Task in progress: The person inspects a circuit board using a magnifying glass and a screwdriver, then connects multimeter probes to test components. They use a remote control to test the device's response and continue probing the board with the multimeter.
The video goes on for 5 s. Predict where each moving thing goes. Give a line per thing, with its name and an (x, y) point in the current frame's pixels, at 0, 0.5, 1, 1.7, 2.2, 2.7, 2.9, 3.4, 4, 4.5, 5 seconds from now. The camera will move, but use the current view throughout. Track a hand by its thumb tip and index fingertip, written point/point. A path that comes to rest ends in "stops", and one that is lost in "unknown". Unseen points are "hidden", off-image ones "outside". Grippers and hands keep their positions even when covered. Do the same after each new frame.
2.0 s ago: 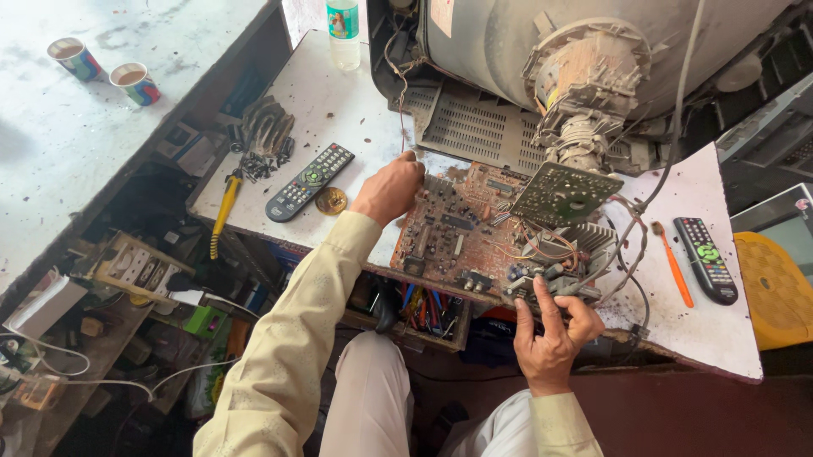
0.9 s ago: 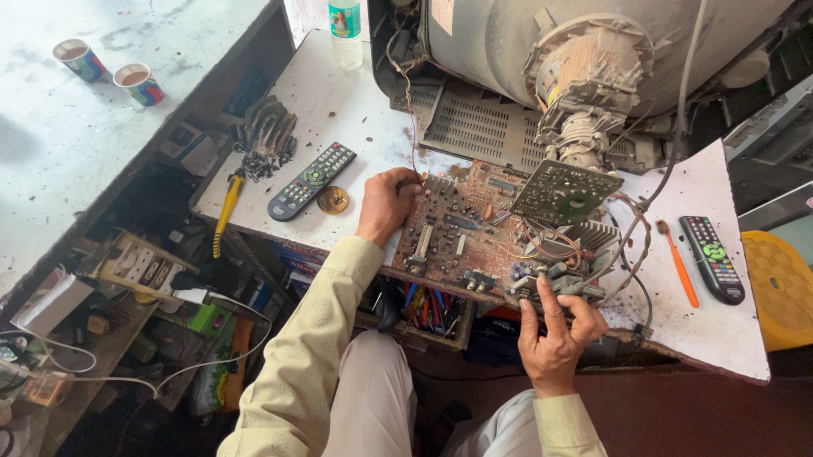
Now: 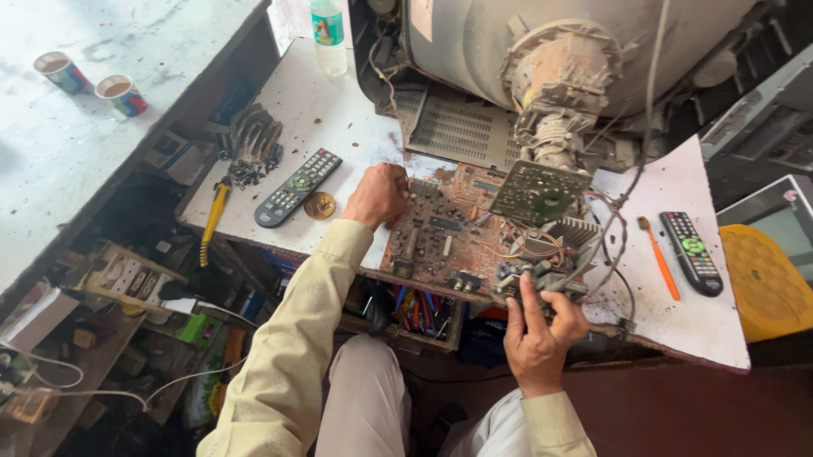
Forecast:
wooden tool drawer: (409, 315) (409, 315) (409, 315) (409, 315) (409, 315) (401, 305) (402, 302) (403, 285) stops
black power cord: (626, 325) (626, 325) (626, 325) (626, 325) (626, 325) (626, 325) (626, 325) (605, 352) (636, 426) (475, 449) (497, 456)
left hand: (404, 193)/(402, 189) (402, 198)/(403, 190) (400, 194)/(403, 193) (401, 200)/(403, 193) (387, 191)/(390, 180) (424, 318)/(431, 319) (428, 308)/(429, 308) (431, 292)/(431, 290) (375, 319)/(393, 298) (440, 422)/(444, 390) (312, 403)/(313, 390)
right hand: (508, 300)/(524, 279) (503, 305)/(520, 278) (504, 311)/(521, 281) (503, 314)/(521, 281) (548, 351)/(556, 337) (518, 382)/(520, 375) (560, 384)/(582, 379) (520, 345)/(514, 343) (661, 382)/(634, 382) (448, 437)/(456, 396) (684, 435)/(688, 413)

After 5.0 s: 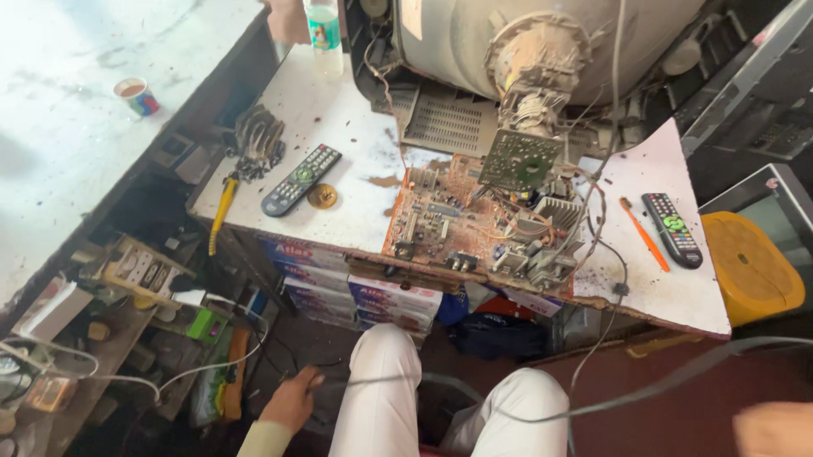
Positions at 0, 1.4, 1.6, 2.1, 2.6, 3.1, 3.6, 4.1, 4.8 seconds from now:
black power cord: (489, 404) (409, 353) (204, 353) (221, 306) (218, 294) (222, 290) hidden hidden hidden
left hand: (319, 387)/(319, 374) (230, 369)/(215, 371) (229, 346)/(223, 332) (209, 287)/(212, 284) (196, 264)/(199, 271) (200, 260)/(202, 265) (152, 259)/(165, 266) (153, 254)/(159, 248) (182, 249)/(183, 252)
right hand: (673, 398)/(679, 379) (460, 313)/(469, 325) (432, 350)/(442, 330) (425, 388)/(428, 370) (433, 392)/(433, 383) (437, 379)/(438, 375) (434, 398)/(435, 393) (437, 395)/(438, 387) (428, 385)/(429, 378)

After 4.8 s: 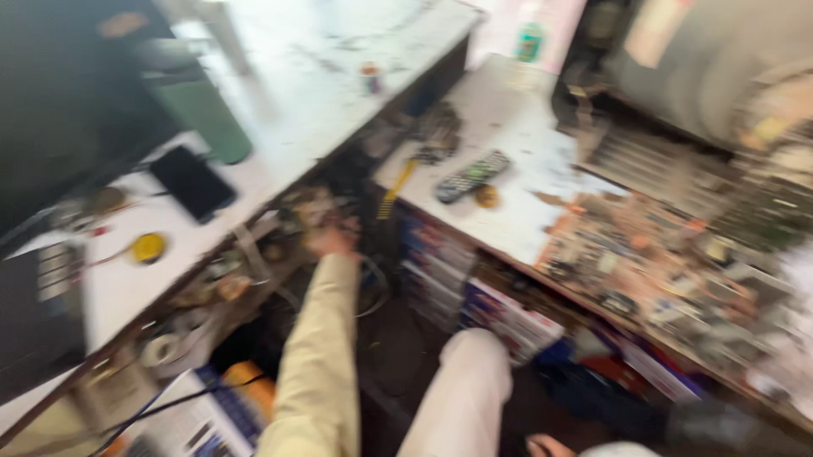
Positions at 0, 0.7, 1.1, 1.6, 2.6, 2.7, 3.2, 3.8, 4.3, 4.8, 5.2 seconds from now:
AV cable with red, yellow and white plugs: hidden hidden hidden hidden (235, 350) (264, 359) (420, 412) (568, 371) (588, 353) (592, 340) (586, 361)
left hand: (330, 212)/(328, 215) (304, 210)/(303, 216) (323, 222)/(306, 241) (284, 369)/(281, 373) (251, 335)/(263, 332) (236, 323)/(246, 318) (224, 317)/(234, 307) (521, 383)/(531, 368) (571, 361)/(580, 353) (567, 333)/(569, 318) (581, 345)/(579, 338)
right hand: (511, 415)/(512, 409) (527, 445)/(525, 442) (522, 444)/(521, 442) (523, 447)/(522, 444) outside outside outside (561, 407)/(547, 391) (608, 370)/(592, 351) (594, 347)/(588, 334) (591, 359)/(586, 348)

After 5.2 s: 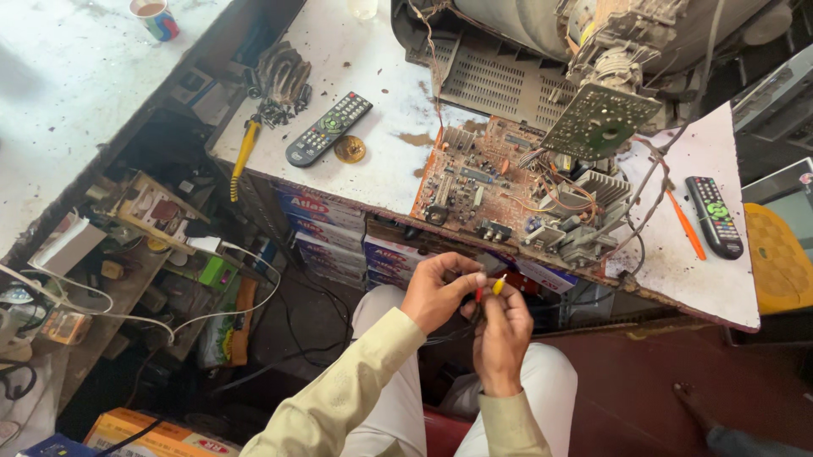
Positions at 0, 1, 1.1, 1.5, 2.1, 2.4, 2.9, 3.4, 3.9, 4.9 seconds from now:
black remote with green buttons: (714, 217) (714, 217) (714, 217) (714, 217) (714, 217) (714, 217) (714, 217) (714, 217) (714, 217) (704, 202)
AV cable with red, yellow and white plugs: (488, 291) (505, 259) (507, 257) (511, 258) (512, 274) (493, 261) (493, 257) (494, 256) stops
left hand: (481, 277)/(479, 271) (480, 269)/(502, 219) (482, 270)/(500, 220) (479, 258)/(502, 221) (467, 250)/(494, 216) (463, 241)/(493, 216) (468, 242)/(494, 220) (470, 243)/(494, 220) (472, 243)/(496, 218) (391, 187)/(402, 187)
right hand: (492, 287)/(486, 278) (493, 257)/(504, 256) (497, 254)/(508, 256) (502, 252)/(508, 254) (503, 283)/(503, 279) (479, 258)/(487, 275) (482, 253)/(490, 267) (481, 254)/(488, 272) (472, 259)/(484, 264) (684, 201)/(712, 201)

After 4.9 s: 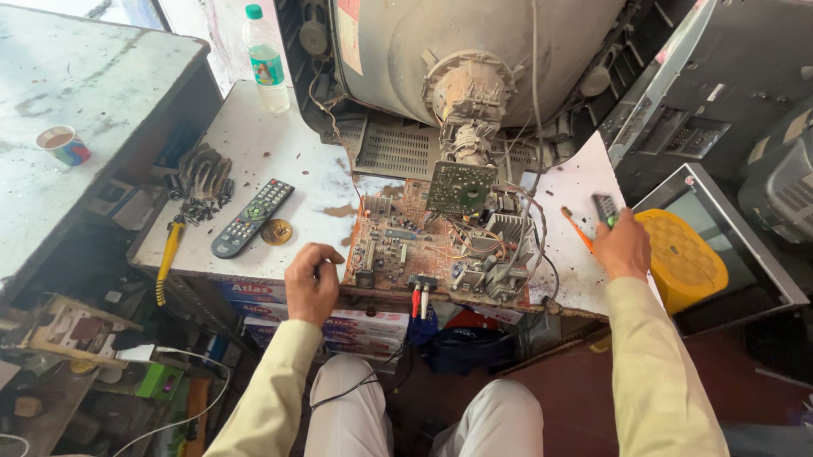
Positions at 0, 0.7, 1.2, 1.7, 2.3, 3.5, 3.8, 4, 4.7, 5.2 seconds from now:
black remote with green buttons: (611, 222) (601, 254) (622, 229) (614, 223) (621, 253) (606, 233) (619, 253) (636, 266) (672, 276) (677, 285)
right hand: (597, 223)/(620, 219) (593, 238)/(576, 227) (574, 222)/(597, 219) (574, 219)/(590, 216) (605, 235)/(607, 234) (578, 231)/(602, 231) (612, 234)/(610, 229) (638, 249)/(636, 246) (658, 267)/(665, 272) (661, 273)/(670, 271)

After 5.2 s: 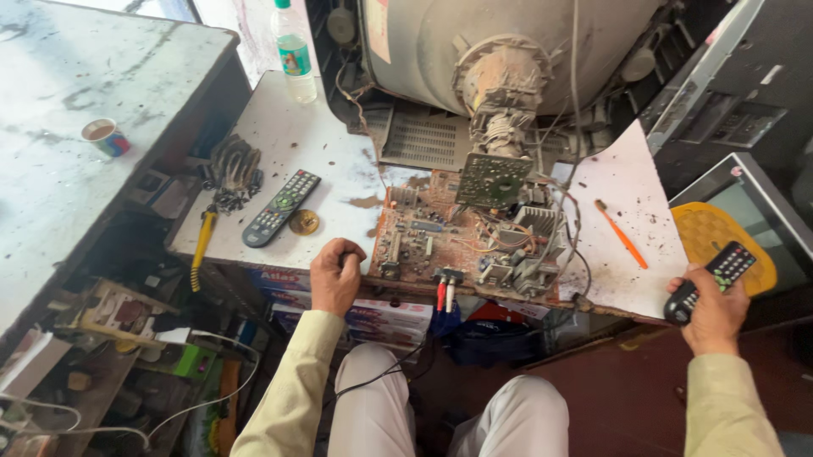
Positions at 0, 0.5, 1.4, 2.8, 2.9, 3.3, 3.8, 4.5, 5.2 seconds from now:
black remote with green buttons: (710, 282) (708, 284) (695, 279) (654, 278) (663, 278) (668, 274) (667, 275) (665, 276) (646, 258)
left hand: (350, 255)/(359, 254) (348, 254)/(356, 256) (349, 255)/(355, 257) (353, 249)/(360, 254) (354, 242)/(361, 252) (359, 211)/(362, 243) stops
right hand: (693, 268)/(703, 266) (686, 267)/(699, 261) (707, 270)/(700, 263) (656, 261)/(648, 267) (673, 258)/(654, 261) (682, 254)/(653, 257) (684, 256)/(652, 259) (680, 254)/(649, 259) (646, 253)/(653, 266)

